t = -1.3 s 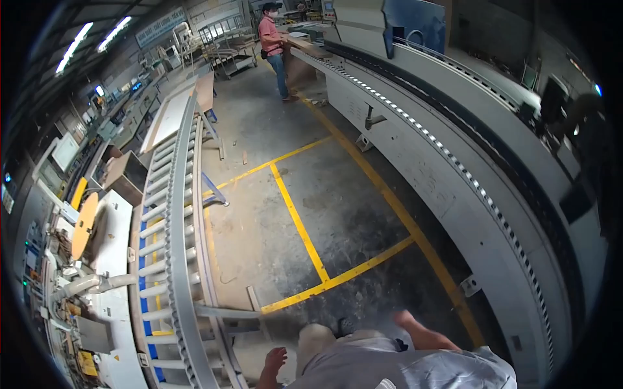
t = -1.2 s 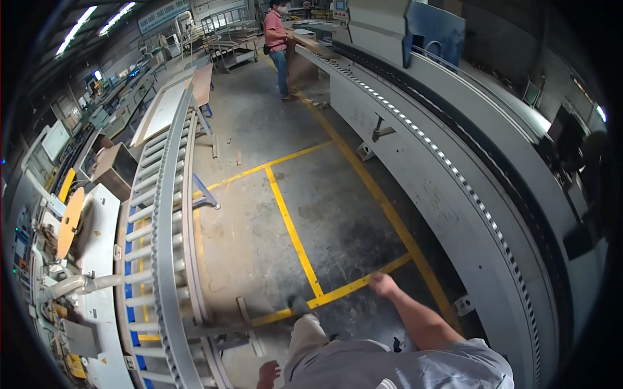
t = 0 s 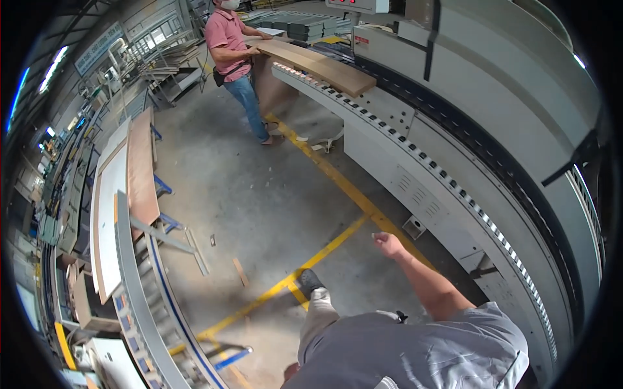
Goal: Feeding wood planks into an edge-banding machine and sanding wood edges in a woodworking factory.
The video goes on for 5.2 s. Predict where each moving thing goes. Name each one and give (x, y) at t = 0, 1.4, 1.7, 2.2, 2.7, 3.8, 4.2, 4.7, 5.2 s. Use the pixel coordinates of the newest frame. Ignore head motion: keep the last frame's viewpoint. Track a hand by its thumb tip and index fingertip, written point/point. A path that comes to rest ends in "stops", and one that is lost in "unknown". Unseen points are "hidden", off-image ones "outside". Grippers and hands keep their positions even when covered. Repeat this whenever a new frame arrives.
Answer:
left hand: (298, 358)/(304, 359) (230, 141)/(231, 145) (225, 134)/(226, 137) (232, 137)/(233, 140) (240, 128)/(242, 131) (245, 138)/(246, 141) (252, 142)/(254, 145) (235, 159)/(236, 162) (242, 156)/(244, 159)
right hand: (374, 245)/(374, 242) (311, 67)/(318, 64) (303, 56)/(314, 59) (310, 89)/(317, 84) (278, 172)/(280, 177) (291, 187)/(295, 194) (297, 226)/(299, 230) (316, 201)/(319, 207) (316, 202)/(318, 208)

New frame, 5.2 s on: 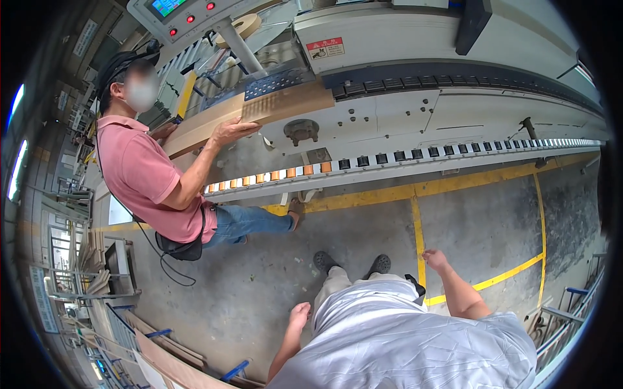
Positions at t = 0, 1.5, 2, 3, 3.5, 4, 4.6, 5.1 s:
long wooden plank: (238, 113) (264, 114) (279, 119) (283, 113) (298, 110) (313, 109) (330, 110) (357, 103)
left hand: (308, 304)/(309, 302) (286, 195)/(283, 186) (310, 123)/(286, 127) (349, 125)/(318, 114) (309, 121)/(277, 124) (345, 113)/(310, 113) (318, 120)/(287, 123) (336, 128)/(312, 118)
right hand: (422, 255)/(423, 254) (367, 104)/(375, 110) (405, 105)/(409, 108) (433, 101)/(443, 102) (459, 101)/(468, 109) (423, 107)/(437, 109) (461, 104)/(475, 100) (432, 102)/(453, 99)

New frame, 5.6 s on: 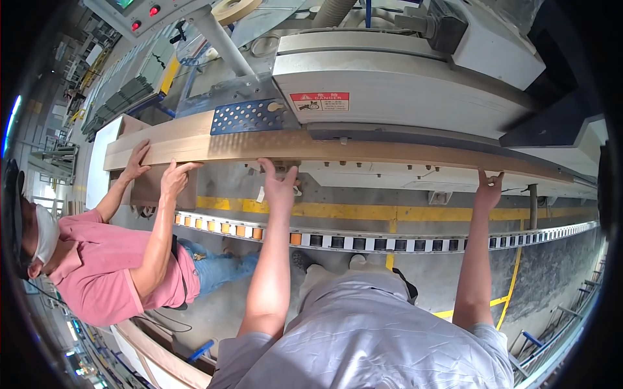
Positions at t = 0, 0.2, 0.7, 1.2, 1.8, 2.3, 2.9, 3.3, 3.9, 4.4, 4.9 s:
long wooden plank: (336, 151) (345, 150) (347, 151) (361, 149) (375, 151) (385, 151) (392, 153) (422, 153) (418, 154) (421, 155) (438, 157)
left hand: (294, 169)/(260, 157) (315, 174)/(277, 156) (287, 166)/(252, 162) (321, 159)/(271, 159) (291, 159)/(242, 157) (337, 162)/(281, 157) (267, 160)/(234, 160) (299, 164)/(264, 156) (216, 164)/(194, 152) (254, 162)/(241, 154) (286, 161)/(273, 160)
right hand: (477, 169)/(486, 184) (445, 172)/(455, 188) (455, 166)/(463, 180) (451, 168)/(460, 184) (459, 165)/(470, 179) (431, 163)/(447, 170) (454, 168)/(461, 184) (413, 162)/(433, 165) (430, 169)/(453, 174) (339, 162)/(353, 179) (389, 163)/(400, 184)

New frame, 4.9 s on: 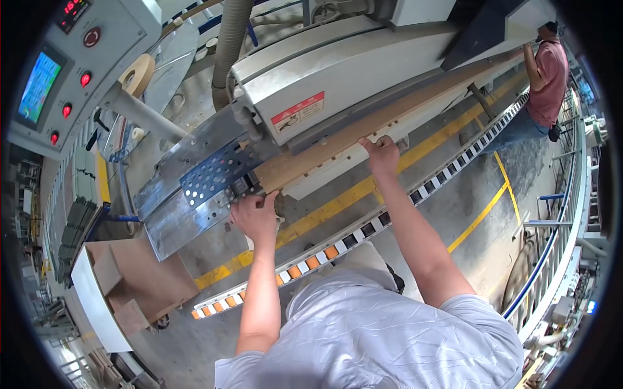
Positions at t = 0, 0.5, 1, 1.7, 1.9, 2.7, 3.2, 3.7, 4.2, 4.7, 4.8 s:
long wooden plank: (399, 109) (420, 99) (459, 83) (425, 54) stops
left hand: (272, 193)/(259, 199) (320, 168)/(313, 182) (351, 140)/(364, 160) (425, 194)/(421, 167) (422, 194)/(419, 166) (526, 209)/(525, 214) (545, 179)/(546, 186) (528, 133)/(527, 123) (509, 114)/(502, 110) (511, 124)/(502, 118) (510, 127)/(500, 120)
right hand: (360, 140)/(379, 150) (396, 120)/(410, 129) (440, 153)/(450, 165) (406, 307)/(404, 311) (415, 296)/(412, 299) (527, 233)/(530, 218) (541, 194)/(545, 184) (544, 161)/(546, 151) (526, 105)/(523, 98) (515, 37)/(518, 31) (523, 27)/(521, 18)

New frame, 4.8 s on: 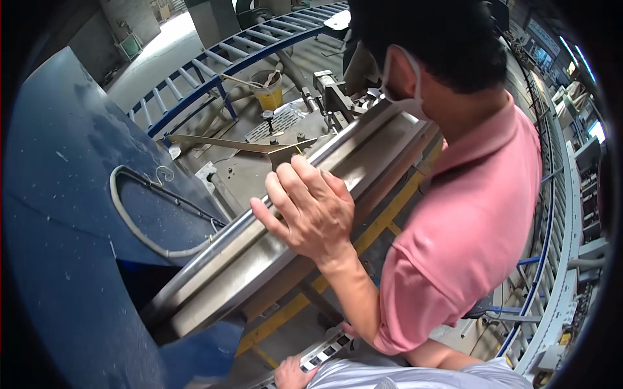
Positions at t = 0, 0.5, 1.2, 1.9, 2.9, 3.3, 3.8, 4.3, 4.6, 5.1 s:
left hand: (315, 368)/(299, 358) (312, 368)/(297, 362) (313, 367)/(299, 359) (315, 367)/(298, 359) (307, 370)/(298, 361) (304, 367)/(302, 359) (304, 367)/(301, 359) (300, 364)/(299, 355) (304, 366)/(296, 353) (324, 362)/(312, 347)
right hand: (328, 182)/(295, 169) (319, 186)/(280, 172) (314, 203)/(275, 184) (293, 206)/(266, 180) (262, 211)/(254, 182) (272, 206)/(269, 177) (276, 207)/(284, 169) (349, 300)/(354, 296) (348, 318)/(355, 319) (367, 299)/(366, 290)

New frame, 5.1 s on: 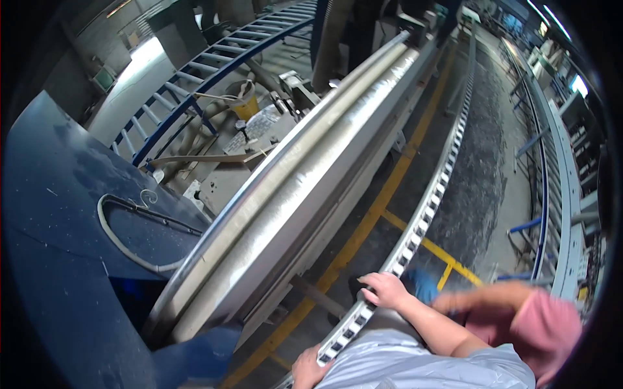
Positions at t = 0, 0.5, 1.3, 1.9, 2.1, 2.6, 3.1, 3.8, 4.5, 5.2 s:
left hand: (335, 360)/(321, 347) (333, 368)/(319, 356) (332, 359)/(319, 351) (331, 360)/(306, 344) (370, 323)/(347, 302) (461, 183)/(460, 163) (485, 144)/(478, 135) (481, 125)/(475, 127) (488, 85)/(484, 86) (493, 77)/(492, 79)
right hand: (366, 291)/(364, 282) (388, 271)/(385, 267) (386, 269)/(384, 265) (418, 257)/(417, 254) (461, 236)/(460, 234) (510, 202)/(510, 201) (509, 210)/(509, 214) (516, 170)/(516, 171) (517, 129)/(517, 131) (516, 82)/(516, 83)

